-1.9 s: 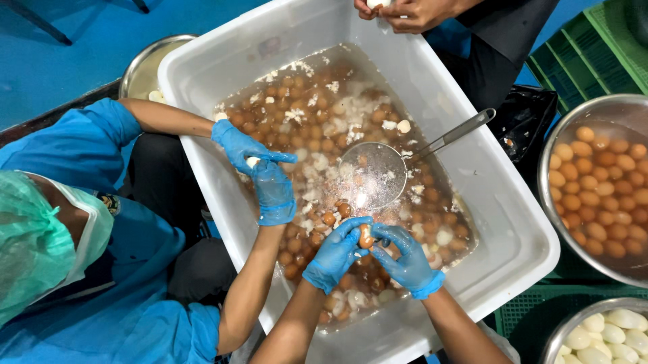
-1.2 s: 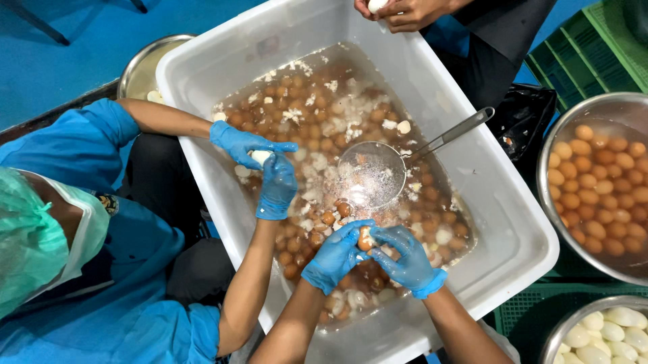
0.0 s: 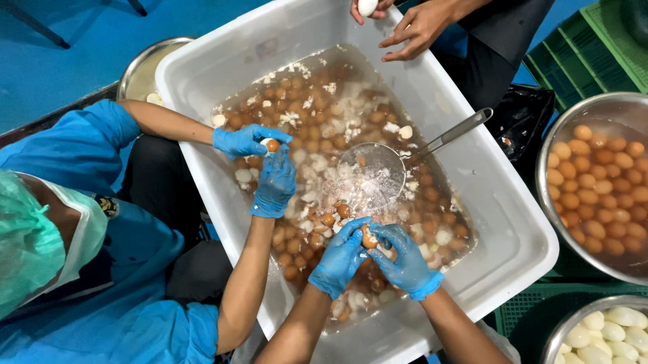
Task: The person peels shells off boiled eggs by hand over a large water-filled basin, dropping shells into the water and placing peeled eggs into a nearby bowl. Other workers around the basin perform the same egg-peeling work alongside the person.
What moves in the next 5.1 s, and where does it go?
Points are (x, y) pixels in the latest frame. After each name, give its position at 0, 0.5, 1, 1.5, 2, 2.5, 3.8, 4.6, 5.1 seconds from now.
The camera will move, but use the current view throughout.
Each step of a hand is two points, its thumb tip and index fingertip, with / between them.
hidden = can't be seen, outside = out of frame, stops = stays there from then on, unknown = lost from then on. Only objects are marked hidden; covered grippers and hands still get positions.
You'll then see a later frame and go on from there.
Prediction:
right hand: (370, 253)/(373, 230) (369, 250)/(376, 224) (372, 246)/(376, 223) (371, 246)/(379, 223) (372, 245)/(376, 226) (378, 240)/(380, 220) (380, 241)/(375, 229) (378, 242)/(377, 233) (385, 231)/(381, 226)

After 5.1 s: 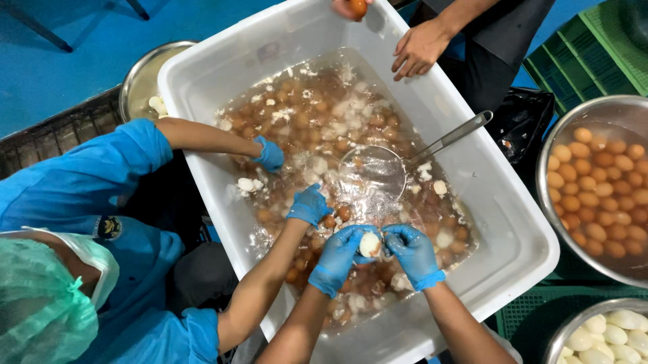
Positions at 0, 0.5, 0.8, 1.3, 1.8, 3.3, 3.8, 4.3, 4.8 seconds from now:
boiled egg: (370, 245) (364, 240) (373, 242) (375, 244) (379, 243) (367, 238) (412, 246) (467, 254) (533, 264)
left hand: (361, 232)/(371, 230) (355, 231)/(363, 225) (364, 236)/(369, 224) (365, 239)/(370, 227) (367, 240)/(373, 227) (360, 232)/(369, 223) (354, 222)/(359, 214) stops
right hand: (386, 235)/(382, 229) (377, 249)/(374, 233) (369, 255)/(371, 230) (371, 254)/(374, 232) (373, 252)/(377, 231) (378, 243)/(377, 221) (375, 275)/(369, 271) (374, 275)/(371, 269) (498, 254)/(497, 244)

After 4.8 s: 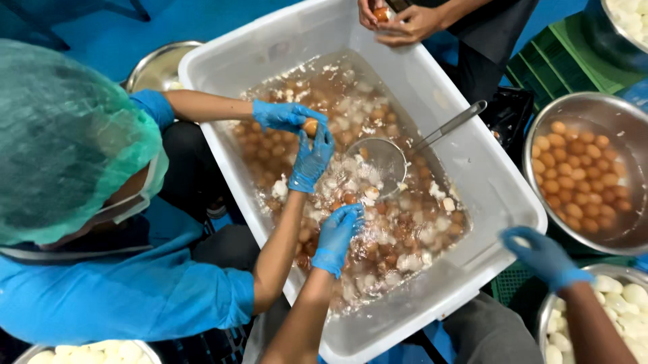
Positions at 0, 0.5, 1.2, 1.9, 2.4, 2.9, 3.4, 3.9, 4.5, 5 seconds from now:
boiled egg: hidden hidden hidden (362, 253) (433, 269) (445, 302) (448, 261) (378, 214) (365, 223) (366, 230)
left hand: (357, 207)/(363, 199) (358, 210)/(364, 203) (350, 204)/(358, 199) (347, 207)/(354, 201) (358, 202)/(366, 198) (362, 204)/(370, 200) (380, 215)/(386, 207) (378, 225)/(373, 200) (371, 232)/(367, 208) (371, 238)/(367, 216)
right hand: (491, 234)/(489, 226) (578, 339)/(585, 334) (403, 241)/(392, 233) (358, 263)/(352, 244) (420, 279)/(415, 256) (438, 301)/(442, 284) (436, 259)/(434, 249) (390, 213)/(380, 198) (377, 232)/(376, 210) (376, 239)/(371, 212)

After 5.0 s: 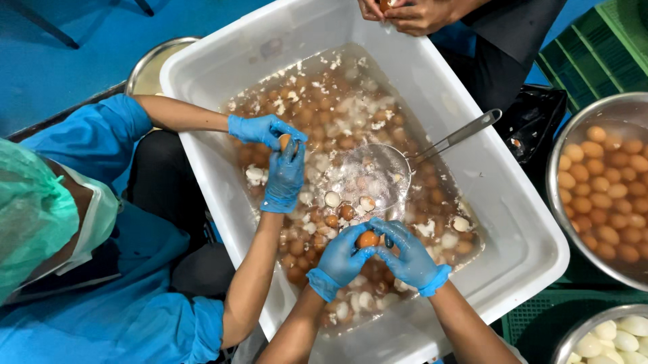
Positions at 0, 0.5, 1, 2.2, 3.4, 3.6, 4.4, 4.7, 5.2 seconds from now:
left hand: (373, 249)/(370, 225) (374, 247)/(371, 223) (369, 244)/(371, 223) (364, 240)/(367, 225) (361, 235)/(365, 226) (361, 233)/(366, 226) (360, 230)/(367, 221) (359, 229)/(366, 224) (354, 227)/(363, 223)
right hand: (378, 251)/(374, 222) (381, 248)/(380, 219) (377, 251)/(373, 228) (375, 255)/(370, 233) (374, 255)/(371, 234) (373, 255)/(370, 237) (373, 253)/(369, 235) stops

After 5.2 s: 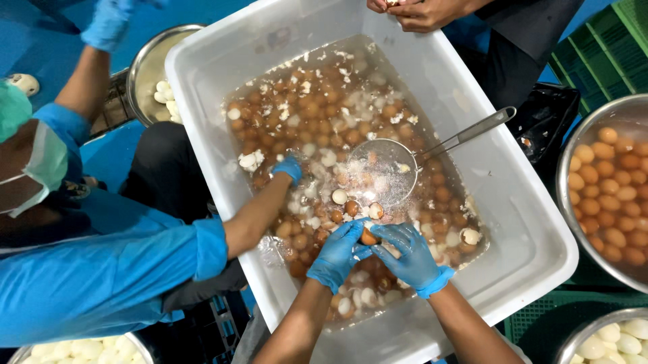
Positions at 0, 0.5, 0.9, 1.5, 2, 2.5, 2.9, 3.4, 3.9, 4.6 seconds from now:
left hand: (358, 225)/(367, 221) (357, 224)/(368, 219) (362, 225)/(368, 210) (373, 241)/(376, 214) (369, 239)/(376, 213) (360, 228)/(367, 209) (365, 230)/(369, 208) (365, 228)/(367, 210) (370, 231)/(370, 209) (377, 239)/(376, 216)
right hand: (374, 250)/(375, 229) (376, 249)/(372, 234) (384, 238)/(384, 217) (387, 238)/(384, 223) (392, 235)/(389, 221) (403, 227)/(397, 217) (380, 241)/(383, 212) (383, 236)/(383, 214) (386, 233)/(383, 217) (384, 240)/(386, 221)

